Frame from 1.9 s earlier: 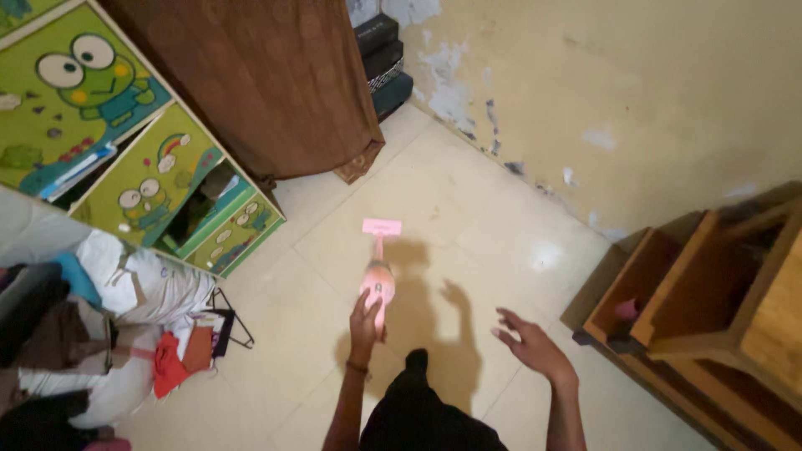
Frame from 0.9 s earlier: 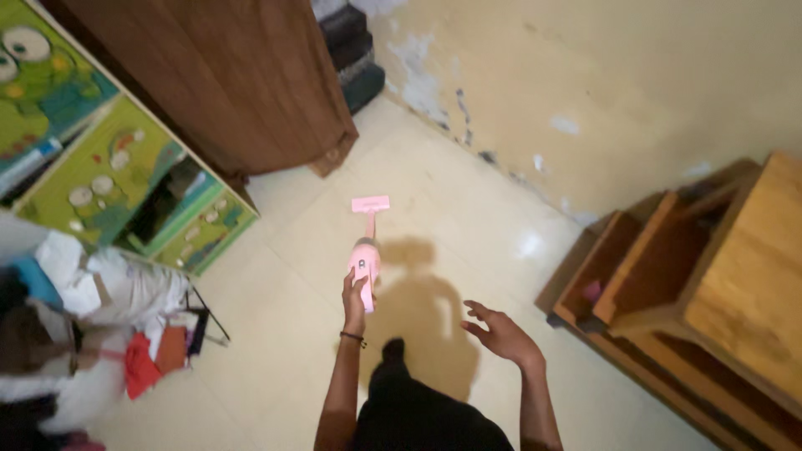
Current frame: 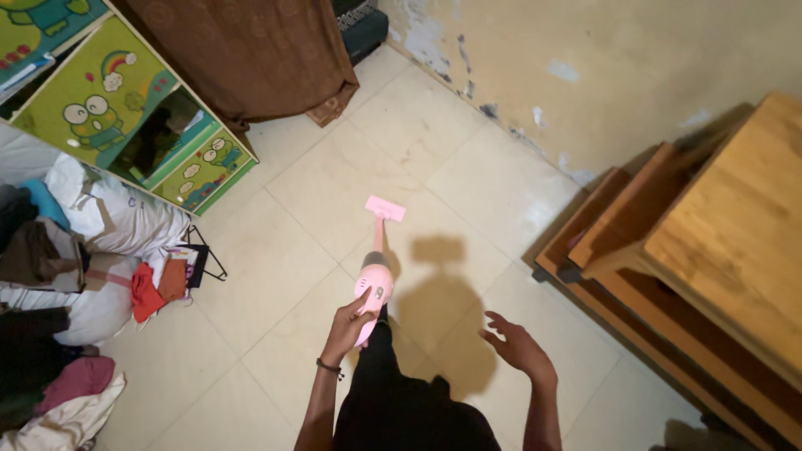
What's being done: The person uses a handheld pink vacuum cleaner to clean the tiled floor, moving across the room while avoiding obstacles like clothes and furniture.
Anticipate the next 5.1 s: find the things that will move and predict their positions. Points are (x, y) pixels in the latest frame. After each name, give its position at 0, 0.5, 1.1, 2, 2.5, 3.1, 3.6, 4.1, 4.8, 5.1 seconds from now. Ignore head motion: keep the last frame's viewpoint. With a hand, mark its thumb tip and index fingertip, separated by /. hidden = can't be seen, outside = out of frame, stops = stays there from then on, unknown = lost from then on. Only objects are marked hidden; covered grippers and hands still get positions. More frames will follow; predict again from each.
pink handheld vacuum cleaner: (375, 276) (377, 214) (346, 203) (354, 328) (354, 358) outside outside outside outside outside
left hand: (372, 316)/(372, 288) (371, 246)/(375, 227) (339, 230)/(342, 223) (360, 369)/(340, 352) (361, 380)/(352, 357) outside outside outside outside outside
right hand: (483, 333)/(488, 314) (446, 248)/(455, 233) (433, 226)/(442, 214) (478, 336)/(475, 311) outside/(430, 424) outside outside outside outside outside

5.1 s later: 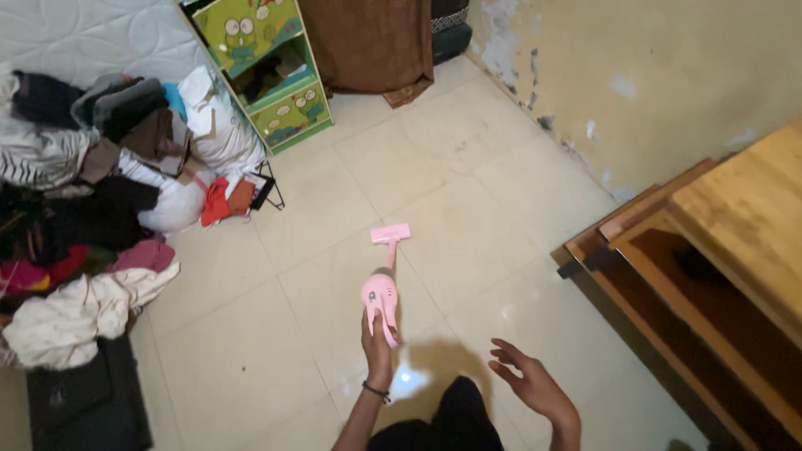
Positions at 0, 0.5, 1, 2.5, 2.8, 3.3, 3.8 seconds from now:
pink handheld vacuum cleaner: (381, 288) (389, 206) (401, 113) (331, 386) outside outside outside
left hand: (377, 311)/(376, 300) (387, 240)/(379, 227) (398, 128)/(395, 124) (312, 427)/(320, 414) outside outside outside
right hand: (492, 364)/(493, 340) (470, 232)/(471, 218) (482, 150)/(482, 135) (485, 426)/(484, 389) outside outside outside

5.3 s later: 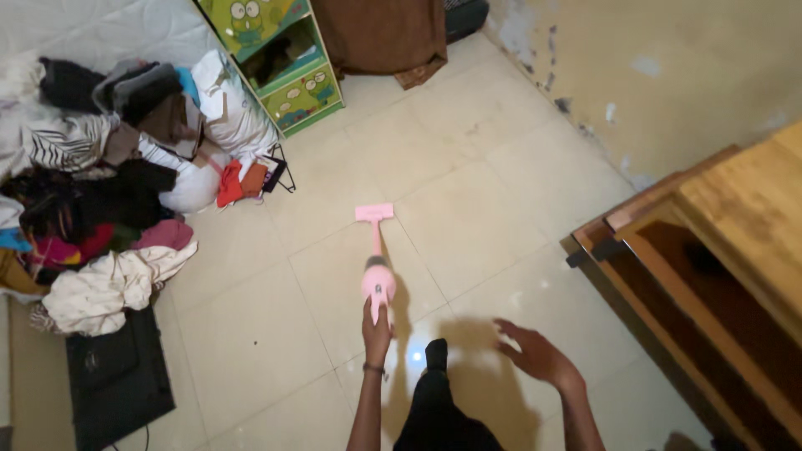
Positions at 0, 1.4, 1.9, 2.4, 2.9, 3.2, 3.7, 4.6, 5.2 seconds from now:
pink handheld vacuum cleaner: (377, 276) outside outside outside outside outside outside (205, 364) (279, 247)
left hand: (383, 304)/(373, 295) outside outside outside outside outside outside (137, 419)/(155, 390) (215, 347)/(199, 334)
right hand: (498, 343)/(498, 319) outside/(531, 450) outside outside outside outside outside (175, 406)/(185, 391) (281, 279)/(280, 269)

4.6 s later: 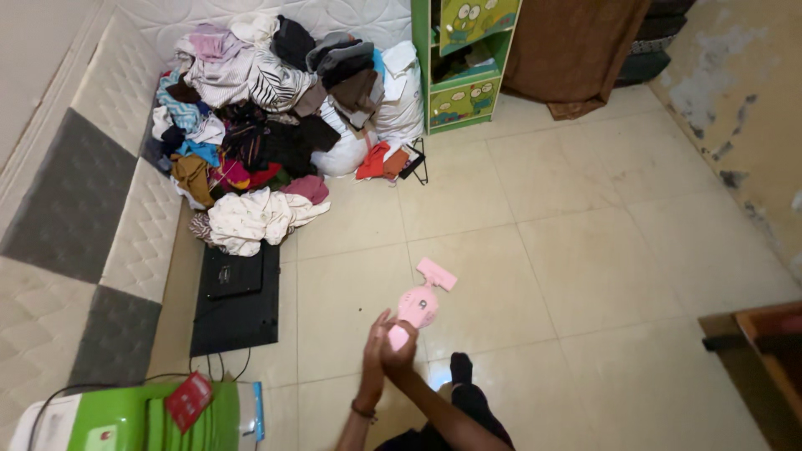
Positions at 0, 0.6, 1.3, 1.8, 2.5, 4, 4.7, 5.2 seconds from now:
pink handheld vacuum cleaner: (419, 304) (502, 224) (516, 253) (528, 371) outside outside (638, 332) (618, 237)
left hand: (376, 330)/(382, 310) (422, 292)/(404, 275) (438, 299)/(426, 283) (388, 427)/(381, 407) outside outside (562, 383)/(553, 363) (547, 280)/(537, 269)
right hand: (384, 331)/(399, 322) (494, 254)/(499, 244) (517, 289)/(518, 278) (531, 416)/(535, 406) outside outside (638, 373)/(642, 361) (608, 270)/(613, 260)

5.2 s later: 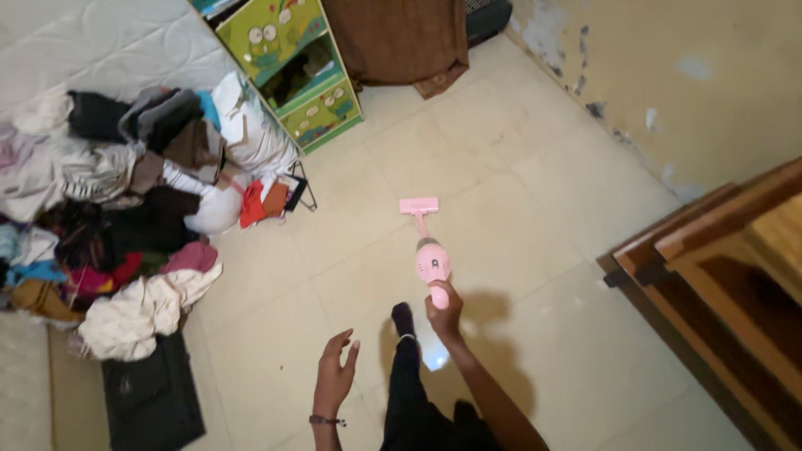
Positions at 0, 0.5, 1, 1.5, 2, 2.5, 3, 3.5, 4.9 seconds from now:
pink handheld vacuum cleaner: (431, 258) (406, 147) (417, 121) (427, 160) (472, 277) (485, 422) outside outside outside
left hand: (357, 343)/(350, 331) (352, 189)/(349, 179) (340, 174)/(337, 165) (344, 207)/(338, 194) (374, 350)/(366, 334) outside outside outside outside
right hand: (432, 296)/(432, 285) (408, 180)/(406, 167) (425, 151)/(423, 138) (434, 186)/(430, 174) (481, 320)/(482, 307) outside outside outside outside

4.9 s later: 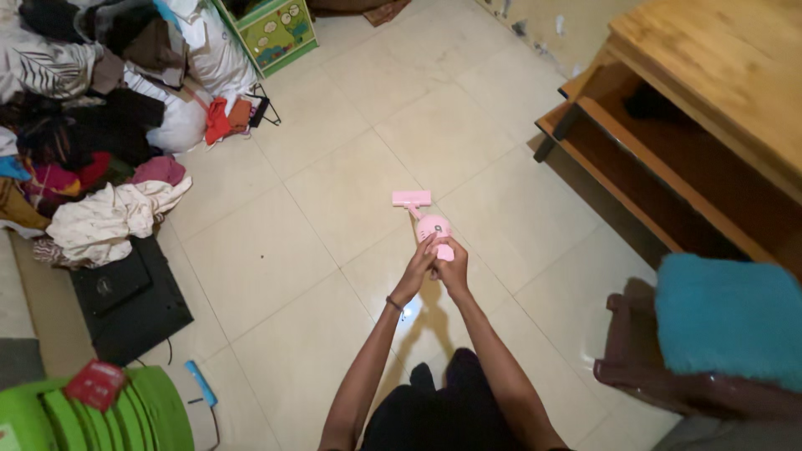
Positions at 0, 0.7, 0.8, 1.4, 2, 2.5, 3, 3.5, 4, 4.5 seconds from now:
pink handheld vacuum cleaner: (431, 228) (421, 113) (423, 104) (446, 17) outside outside (410, 45) (429, 128) (442, 217) (469, 215)
left hand: (433, 248)/(435, 231) (425, 142)/(409, 119) (431, 137)/(409, 107) (453, 51)/(441, 22) outside (409, 7)/outside (418, 77)/(409, 55) (448, 160)/(420, 142) (467, 241)/(430, 252) (494, 240)/(471, 229)
right hand: (434, 257)/(432, 247) (422, 127)/(422, 118) (432, 119)/(426, 111) (492, 52)/(485, 61) (490, 1)/(488, 7) outside (482, 49)/(476, 55) (503, 117)/(497, 125) (514, 203)/(507, 203) (551, 219)/(542, 214)

